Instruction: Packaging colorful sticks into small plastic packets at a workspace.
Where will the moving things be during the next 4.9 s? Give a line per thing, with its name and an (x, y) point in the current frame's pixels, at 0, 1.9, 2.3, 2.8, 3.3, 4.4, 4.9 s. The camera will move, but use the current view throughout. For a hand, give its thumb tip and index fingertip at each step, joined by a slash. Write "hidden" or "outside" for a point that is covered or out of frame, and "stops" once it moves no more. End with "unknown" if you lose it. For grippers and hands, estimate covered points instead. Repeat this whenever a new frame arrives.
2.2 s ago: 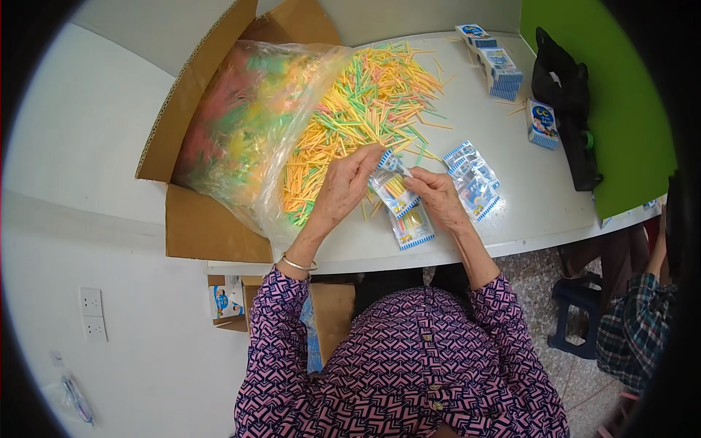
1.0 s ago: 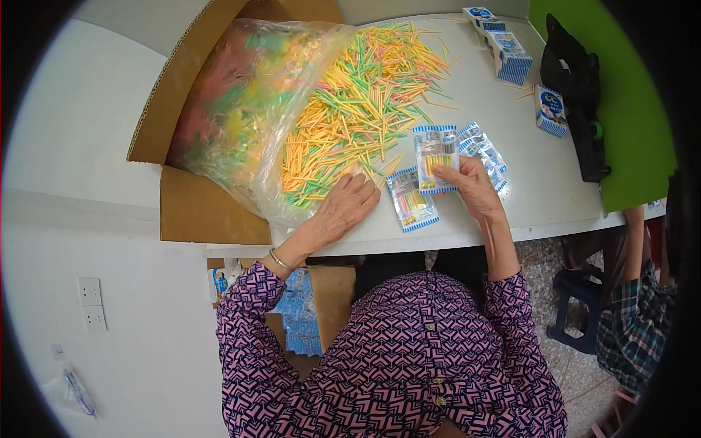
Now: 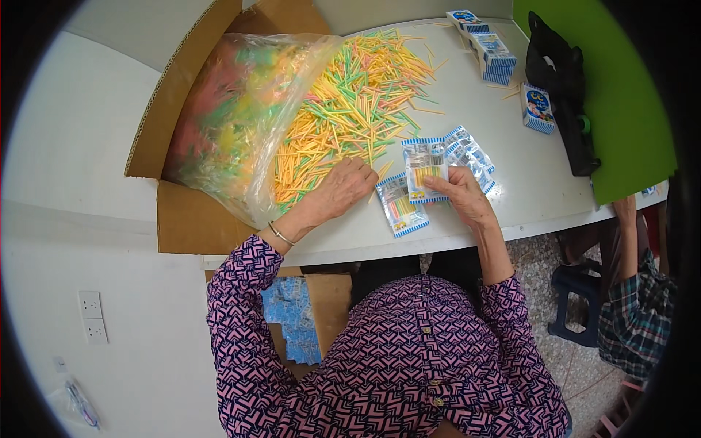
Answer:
blue-striped clear plastic packet: (425, 170) (406, 200) (393, 194) (378, 209) stops
blue-striped clear plastic packet: hidden (466, 174) (462, 174) (459, 172) (414, 188) (415, 200) (400, 203)
left hand: (360, 185)/(367, 179) (398, 176)/(403, 167) (386, 183)/(381, 164) (427, 175)/(416, 149) (405, 185)/(407, 175) (406, 187)/(403, 181) (315, 168)/(310, 163)
right hand: (426, 180)/(418, 177) (402, 203)/(394, 203) (461, 174)/(474, 159) (476, 167)/(479, 153) (424, 190)/(430, 187) (422, 193)/(423, 191) (410, 197)/(413, 196)

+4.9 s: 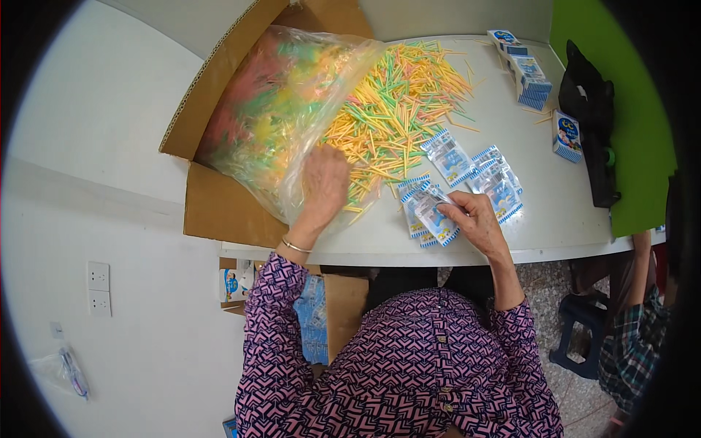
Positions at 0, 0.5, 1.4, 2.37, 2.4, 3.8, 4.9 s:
blue-striped clear plastic packet: (435, 214) (438, 215) (417, 111) (417, 108) (418, 115) (410, 168) (415, 175)
bunch of orange-yellow sticks: hidden hidden (367, 155) (365, 151) (366, 151) (358, 119) (387, 149)
left hand: (351, 168)/(347, 163) (327, 153)/(319, 140) (377, 149)/(380, 159) (375, 137)/(384, 147) (374, 136)/(384, 145) (346, 95)/(364, 103) (408, 164)/(406, 145)
right hand: (443, 209)/(444, 208) (443, 209)/(444, 210) (421, 110)/(409, 108) (421, 105)/(416, 103) (424, 112)/(419, 112) (420, 164)/(423, 175) (421, 175)/(412, 174)

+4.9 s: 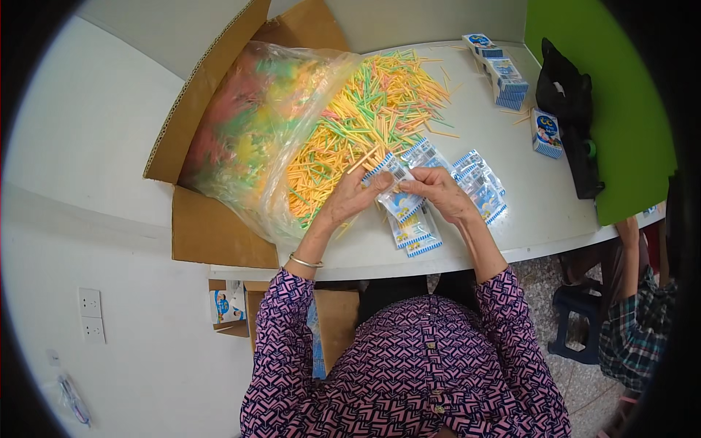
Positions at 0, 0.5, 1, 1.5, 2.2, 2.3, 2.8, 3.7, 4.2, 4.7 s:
blue-striped clear plastic packet: (395, 187) (383, 172) (393, 172) (431, 172) (411, 194) (408, 197) (419, 191) (422, 163) (417, 172) (432, 162)
bunch of orange-yellow sticks: (367, 163) (363, 141) (397, 178) (434, 178) (414, 200) (411, 203) (422, 197) (420, 171) (415, 180) (430, 171)
small bunch of orange sticks: hidden hidden hidden hidden (376, 139) (376, 138) (341, 127) (385, 183) (388, 170) (391, 158)
left hand: (388, 176)/(385, 157) (357, 139)/(357, 125) (386, 157)/(386, 143) (370, 186)/(369, 183) (378, 135)/(367, 111) (377, 135)/(362, 109) (351, 126)/(327, 103) (387, 180)/(385, 166) (403, 188)/(399, 173) (383, 155)/(381, 151)
right hand: (402, 186)/(393, 185) (392, 171)/(383, 167) (398, 183)/(390, 179) (433, 179)/(425, 179) (414, 198)/(409, 204) (413, 201)/(410, 209) (423, 195)/(414, 200) (428, 162)/(410, 157) (420, 179)/(405, 174) (434, 165)/(419, 160)

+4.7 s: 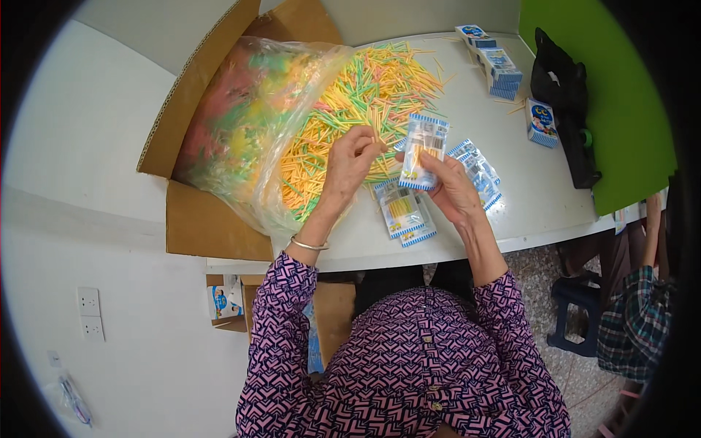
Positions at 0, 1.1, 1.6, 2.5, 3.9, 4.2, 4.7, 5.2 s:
blue-striped clear plastic packet: (424, 151) (412, 159) (400, 191) (413, 195) (404, 211) (399, 217) stops
blue-striped clear plastic packet: hidden hidden hidden (476, 180) (469, 185) (445, 169) (437, 195) (431, 205)
bunch of orange-yellow sticks: (422, 160) (413, 168) (401, 198) (406, 199) hidden hidden hidden hidden
small bunch of orange sticks: (383, 148) (364, 159) (372, 126) hidden hidden hidden hidden hidden
left hand: (375, 145)/(372, 141) (376, 151)/(375, 156) (374, 129)/(377, 126) (395, 171)/(399, 158) (411, 199)/(401, 167) (438, 182)/(428, 160) (418, 185)/(421, 180) (414, 190)/(421, 182)
right hand: (426, 154)/(411, 150) (411, 169)/(402, 168) (403, 197)/(397, 202) (405, 200)/(396, 200) (479, 181)/(486, 172) (463, 185)/(468, 167) (439, 198)/(440, 192) (436, 199)/(438, 198)

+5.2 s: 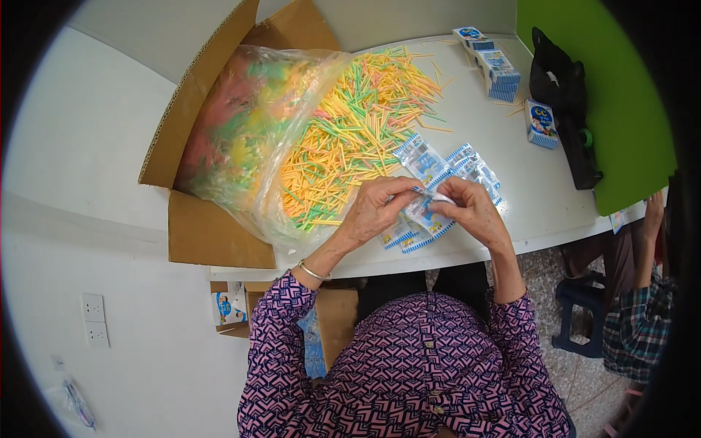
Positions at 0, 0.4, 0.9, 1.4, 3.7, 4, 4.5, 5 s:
blue-striped clear plastic packet: (429, 211) (424, 212) (433, 200) (427, 201) (394, 147) (403, 169) (401, 188) (401, 198)
bunch of green and yellow sticks: hidden hidden hidden hidden (334, 127) (348, 125) (358, 143) (383, 163)
left hand: (413, 196)/(419, 188) (413, 195)/(417, 188) (343, 141)/(352, 126) (348, 143)/(358, 126) (329, 110)/(342, 114) (341, 106)/(358, 112) (351, 118)/(373, 132) (388, 151)/(409, 156)
right hand: (435, 205)/(438, 204) (433, 209)/(440, 211) (438, 194)/(441, 204) (436, 195)/(439, 207) (403, 144)/(397, 148) (406, 168)/(400, 171) (412, 182)/(409, 192) (411, 193)/(406, 200)

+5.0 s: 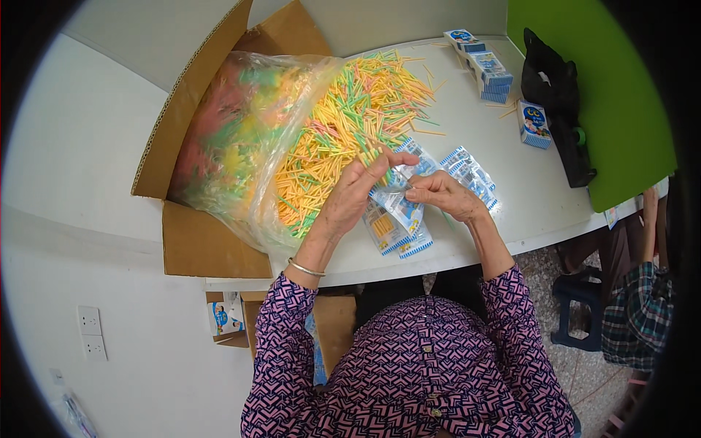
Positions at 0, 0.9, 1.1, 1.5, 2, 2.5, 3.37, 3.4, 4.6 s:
blue-striped clear plastic packet: (400, 205) (401, 190) (399, 181) (401, 196) (381, 221) (379, 243) stops
blue-striped clear plastic packet: hidden hidden hidden (467, 185) (467, 185) (460, 192) (433, 225) (433, 225) (439, 211)
bunch of green and yellow sticks: (380, 170) (400, 192) (402, 188) (402, 201) (382, 226) (380, 237) stops
left hand: (384, 157)/(405, 161) (395, 181)/(385, 155) (394, 175)/(391, 153) (400, 186)/(398, 161) (376, 218)/(375, 196) (420, 196)/(412, 171) (420, 211)/(421, 208) (421, 211)/(421, 208) (341, 144)/(357, 130)
right hand: (408, 198)/(402, 205) (405, 182)/(396, 185) (404, 191)/(394, 183) (399, 211)/(394, 208) (435, 196)/(442, 181) (468, 184)/(473, 170) (436, 219)/(439, 218) (436, 219)/(440, 218) (447, 204)/(449, 213)

